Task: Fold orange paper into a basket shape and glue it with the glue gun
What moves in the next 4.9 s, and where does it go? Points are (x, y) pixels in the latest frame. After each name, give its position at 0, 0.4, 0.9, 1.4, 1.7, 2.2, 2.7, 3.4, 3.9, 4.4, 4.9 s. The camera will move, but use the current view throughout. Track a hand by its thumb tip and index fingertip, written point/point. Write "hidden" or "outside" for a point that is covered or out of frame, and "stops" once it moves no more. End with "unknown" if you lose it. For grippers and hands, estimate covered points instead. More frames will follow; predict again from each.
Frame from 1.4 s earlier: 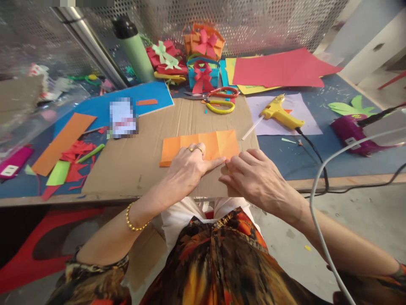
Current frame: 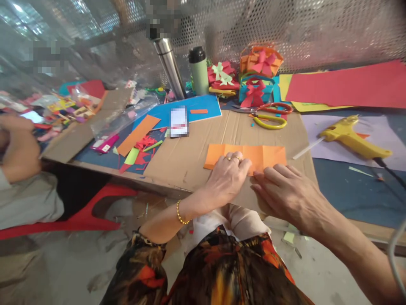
left hand: (243, 170)/(242, 173) (233, 170)/(232, 171) (234, 166)/(226, 172) (236, 168)/(234, 171) (232, 170)/(231, 173) (234, 171)/(231, 174) (233, 180)/(241, 174) (229, 177)/(233, 174) (198, 173)/(208, 165) (207, 179)/(222, 170) (204, 181)/(219, 171)
right hand: (255, 184)/(262, 190) (256, 183)/(257, 181) (258, 183)/(257, 180) (257, 182)/(256, 180) (258, 183)/(257, 180) (258, 183)/(257, 180) (252, 187)/(248, 176) stops

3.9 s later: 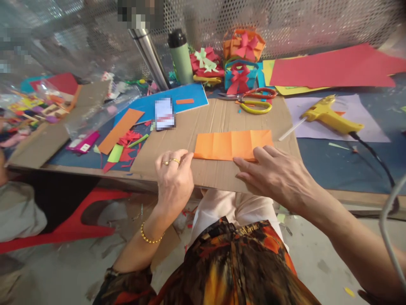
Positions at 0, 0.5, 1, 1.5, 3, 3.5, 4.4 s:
left hand: (187, 162)/(196, 153) (197, 168)/(211, 157) (194, 170)/(209, 158) (191, 172)/(204, 159) (207, 171)/(217, 157) (214, 170)/(223, 159) (215, 168)/(228, 157)

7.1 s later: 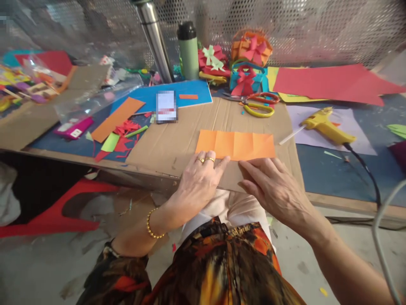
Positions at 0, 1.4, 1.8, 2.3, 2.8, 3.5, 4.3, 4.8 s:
left hand: (216, 166)/(226, 157) (206, 170)/(215, 153) (261, 194)/(254, 163) (269, 197)/(257, 160) (271, 196)/(256, 160) (276, 196)/(260, 160) (277, 196)/(255, 159) (278, 196)/(253, 159)
right hand: (241, 182)/(239, 165) (240, 176)/(239, 169) (285, 175)/(272, 172) (280, 166)/(270, 169) (280, 166)/(269, 164) (278, 162)/(269, 166) (262, 146)/(259, 150) (260, 148)/(259, 148)

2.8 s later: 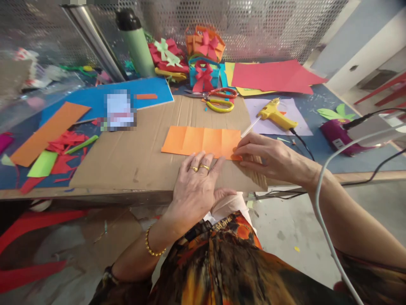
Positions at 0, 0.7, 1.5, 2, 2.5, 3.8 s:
right hand: (241, 160)/(233, 159) (239, 157)/(233, 161) (225, 143)/(224, 147) (224, 144)/(224, 145) stops

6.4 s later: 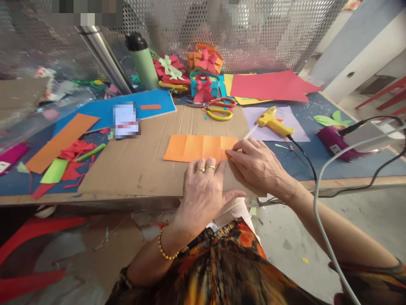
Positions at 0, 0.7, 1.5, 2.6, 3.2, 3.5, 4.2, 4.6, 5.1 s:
creased orange paper strip: (202, 147) (203, 147) (203, 147) (202, 149) (202, 148) (202, 148) (209, 150) (211, 152) (213, 152)
left hand: (250, 194)/(224, 161) (251, 190)/(229, 157) (243, 191)/(228, 161) (240, 188)/(228, 161) (240, 187)/(228, 160) (238, 188)/(228, 160) (220, 148)/(215, 153) (227, 161)/(216, 157) (226, 164)/(217, 158)
right hand: (232, 158)/(228, 158) (228, 169)/(231, 167) (239, 169)/(227, 165) (237, 163)/(231, 158) (247, 158)/(233, 155) (247, 158)/(234, 155) (242, 162)/(226, 162) (240, 161)/(227, 165) (240, 162)/(227, 165)

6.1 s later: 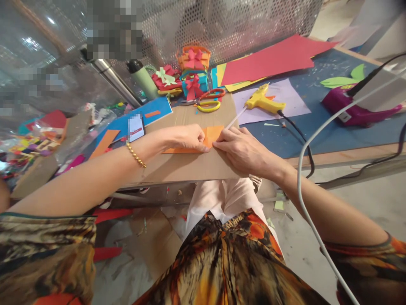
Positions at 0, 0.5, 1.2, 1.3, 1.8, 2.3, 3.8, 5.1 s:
creased orange paper strip: (197, 142) (195, 143) (195, 143) (195, 143) (195, 143) (197, 143) (187, 138) (189, 140)
left hand: (207, 151)/(196, 146) (206, 152)/(195, 148) (206, 153)/(198, 149) (204, 154)/(198, 149) (205, 153)/(198, 149) (206, 153)/(200, 150) (201, 152)/(193, 157) (186, 158)/(178, 155)
right hand: (222, 150)/(214, 151) (219, 151)/(212, 149) (224, 148)/(211, 149) (221, 149)/(215, 150) (232, 134)/(225, 132) (221, 138)/(228, 140) (209, 154)/(206, 155) (209, 156)/(207, 156)

